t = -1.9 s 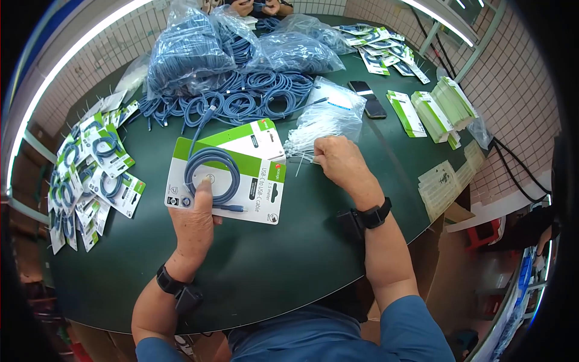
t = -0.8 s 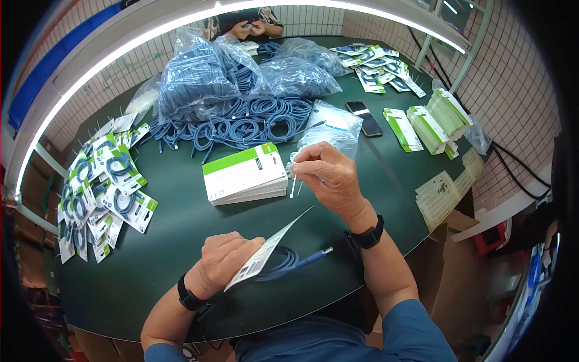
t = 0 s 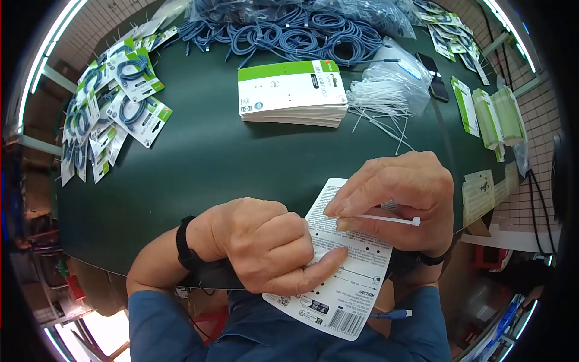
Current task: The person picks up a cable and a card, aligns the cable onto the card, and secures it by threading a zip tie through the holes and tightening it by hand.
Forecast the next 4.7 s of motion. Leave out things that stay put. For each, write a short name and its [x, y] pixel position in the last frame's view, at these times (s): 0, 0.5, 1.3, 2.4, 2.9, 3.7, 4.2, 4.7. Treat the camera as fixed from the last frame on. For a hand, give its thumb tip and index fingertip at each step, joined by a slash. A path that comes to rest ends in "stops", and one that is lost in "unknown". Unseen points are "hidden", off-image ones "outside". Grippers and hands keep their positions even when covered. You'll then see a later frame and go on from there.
green and white packaging card: [333, 264] [333, 264] [334, 265] [335, 266] [335, 268] [340, 240] [280, 105] [278, 107]
coiled blue USB cable: [389, 315] [389, 313] [389, 314] [390, 315] [388, 315] [400, 290] [259, 108] [271, 116]
white zip tie: [375, 217] [373, 212] [370, 205] [374, 204] [370, 227] [354, 174] hidden hidden
left hand: [313, 255]/[337, 248] [313, 252]/[337, 247] [312, 255]/[339, 247] [311, 257]/[340, 251] [311, 258]/[336, 248] [321, 228]/[339, 211] [254, 109]/[253, 99] [260, 114]/[259, 106]
right hand: [339, 222]/[347, 213] [342, 224]/[347, 214] [337, 223]/[346, 216] [337, 223]/[351, 215] [347, 241]/[347, 236] [360, 159]/[359, 124] [299, 185]/[306, 180] [284, 189]/[278, 191]

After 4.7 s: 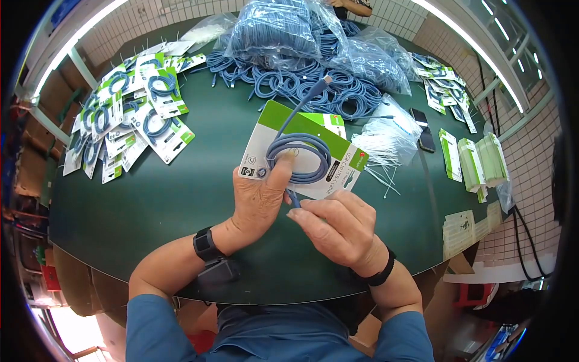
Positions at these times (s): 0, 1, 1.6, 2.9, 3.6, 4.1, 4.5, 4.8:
green and white packaging card: [303, 152] [308, 156] [311, 157] [317, 155] [313, 145] [313, 146] [318, 157] [320, 157]
coiled blue USB cable: [299, 158] [303, 160] [303, 164] [317, 160] [312, 154] [311, 155] [319, 159] [321, 157]
white zip tie: hidden hidden [299, 216] [305, 213] [305, 215] [299, 217] [324, 189] [336, 163]
left hand: [290, 155]/[288, 149] [296, 160]/[294, 154] [294, 160]/[293, 152] [304, 161]/[303, 155] [299, 154]/[300, 141] [298, 155]/[298, 139] [304, 165]/[303, 156] [312, 174]/[312, 167]
right hand: [300, 214]/[300, 212] [305, 201]/[305, 196] [302, 207]/[302, 204] [306, 202]/[308, 198] [299, 213]/[307, 214] [292, 219]/[302, 218] [309, 195]/[327, 191] [321, 180]/[331, 175]

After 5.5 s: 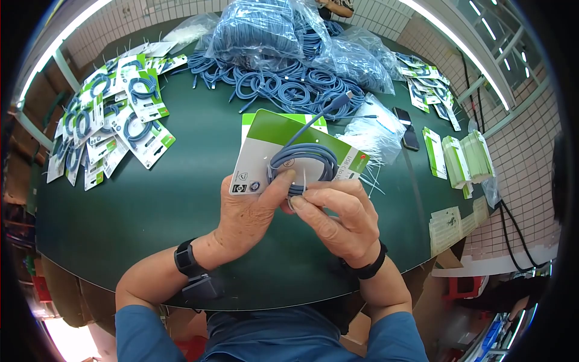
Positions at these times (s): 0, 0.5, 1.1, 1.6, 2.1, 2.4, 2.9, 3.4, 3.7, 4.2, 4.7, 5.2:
green and white packaging card: [297, 157] [296, 155] [298, 159] [299, 162] [302, 159] [309, 171] [320, 196] [317, 197] [314, 196] [316, 190] [302, 215] [298, 171]
coiled blue USB cable: [302, 167] [301, 167] [304, 171] [303, 170] [299, 165] [303, 172] [317, 204] [321, 208] [323, 208] [311, 198] [307, 232] [290, 179]
white zip tie: [303, 188] [297, 199] [295, 203] [291, 202] [291, 195] [294, 203] [299, 222] [305, 225] [307, 221] [300, 214] [322, 198] hidden
left hand: [290, 176]/[289, 167] [288, 176]/[289, 166] [292, 181]/[292, 172] [291, 179]/[291, 174] [290, 169]/[288, 161] [296, 170]/[290, 157] [308, 203]/[304, 194] [309, 208]/[307, 195] [309, 208]/[308, 197] [305, 201]/[307, 175] [302, 216]/[308, 208] [293, 185]/[291, 158]
right hand: [306, 208]/[296, 202] [301, 210]/[306, 205] [309, 196]/[304, 196] [306, 203]/[300, 196] [322, 189]/[323, 185] [375, 146]/[375, 142] [330, 196]/[307, 188] [323, 201]/[310, 183] [309, 197]/[310, 179] [303, 195]/[301, 176] [331, 180]/[336, 187] [345, 173]/[341, 163]

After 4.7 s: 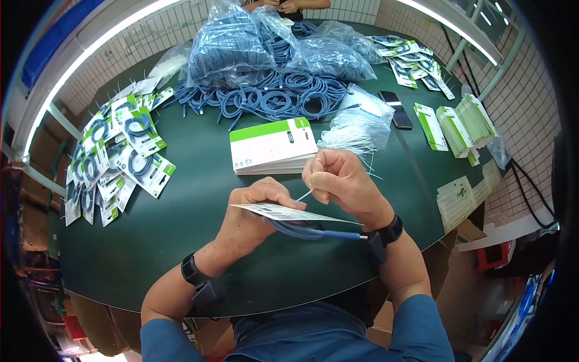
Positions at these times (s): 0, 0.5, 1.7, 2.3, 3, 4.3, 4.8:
green and white packaging card: [291, 214] [277, 175] [295, 208] [281, 198] [288, 195] [314, 211] [319, 217]
coiled blue USB cable: [299, 230] [273, 183] [279, 212] [279, 203] [289, 203] [299, 218] [305, 224]
white zip tie: [305, 195] hidden [284, 227] [279, 212] [286, 186] [299, 198] [305, 203]
left hand: [292, 215]/[296, 207] [276, 188]/[271, 164] [260, 211]/[277, 180] [263, 204]/[269, 190] [272, 209]/[276, 197] [280, 217]/[284, 212] [286, 223]/[291, 217]
right hand: [309, 177]/[317, 182] [320, 168]/[315, 159] [298, 203]/[293, 184] [292, 195]/[294, 187] [299, 201]/[304, 193] [342, 157]/[345, 153] [348, 160]/[350, 158]

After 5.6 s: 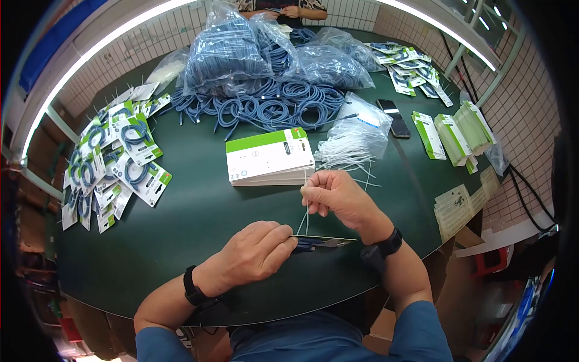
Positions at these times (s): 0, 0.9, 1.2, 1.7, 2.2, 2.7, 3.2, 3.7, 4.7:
green and white packaging card: [317, 242] [315, 243] [317, 240] [320, 239] [319, 238] [318, 237] [316, 237] [308, 233] [288, 240]
coiled blue USB cable: [306, 246] [305, 246] [305, 244] [306, 243] [306, 242] [306, 241] [306, 241] [295, 240] [283, 237]
white zip tie: [301, 225] [297, 231] [301, 228] [302, 228] hidden hidden hidden [297, 221] [291, 249]
white zip tie: [307, 201] [300, 207] [299, 205] [298, 207] [299, 207] [298, 229] [296, 248] [291, 237] [283, 216]
right hand: [303, 190]/[305, 196] [295, 198]/[298, 201] [295, 197]/[298, 200] [295, 201]/[297, 204] [294, 202]/[298, 206] [293, 214]/[295, 216] [294, 226]/[286, 227] [308, 189]/[303, 187] [282, 210]/[286, 208]

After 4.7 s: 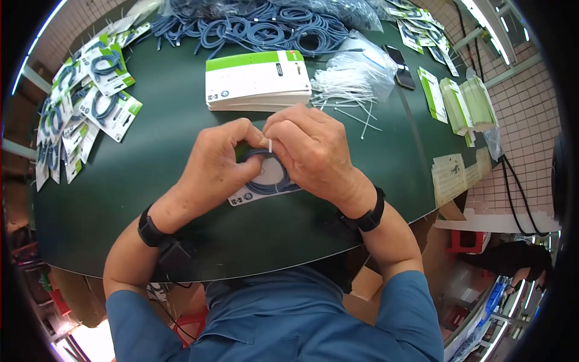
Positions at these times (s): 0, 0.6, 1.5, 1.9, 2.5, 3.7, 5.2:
green and white packaging card: [274, 176] [268, 176] [269, 184] [270, 183] [265, 179] [261, 171] [261, 172]
coiled blue USB cable: [269, 172] [263, 174] [267, 182] [268, 182] [262, 180] [255, 174] [256, 176]
white zip tie: [277, 188] [275, 194] [278, 202] [277, 203] [274, 200] [264, 194] [264, 197]
white zip tie: [271, 146] [269, 140] [265, 150] [272, 142] [278, 177] [265, 153] [263, 158]
left hand: [259, 157]/[258, 145] [256, 159]/[254, 149] [258, 170]/[255, 158] [259, 169]/[258, 156] [254, 164]/[263, 153] [242, 158]/[253, 144] [244, 159]/[252, 146]
right hand: [270, 137]/[275, 134] [271, 153]/[265, 137] [269, 142]/[270, 137] [268, 140]/[259, 132] [280, 179]/[263, 168] [273, 169]/[276, 172] [268, 172]/[270, 176]

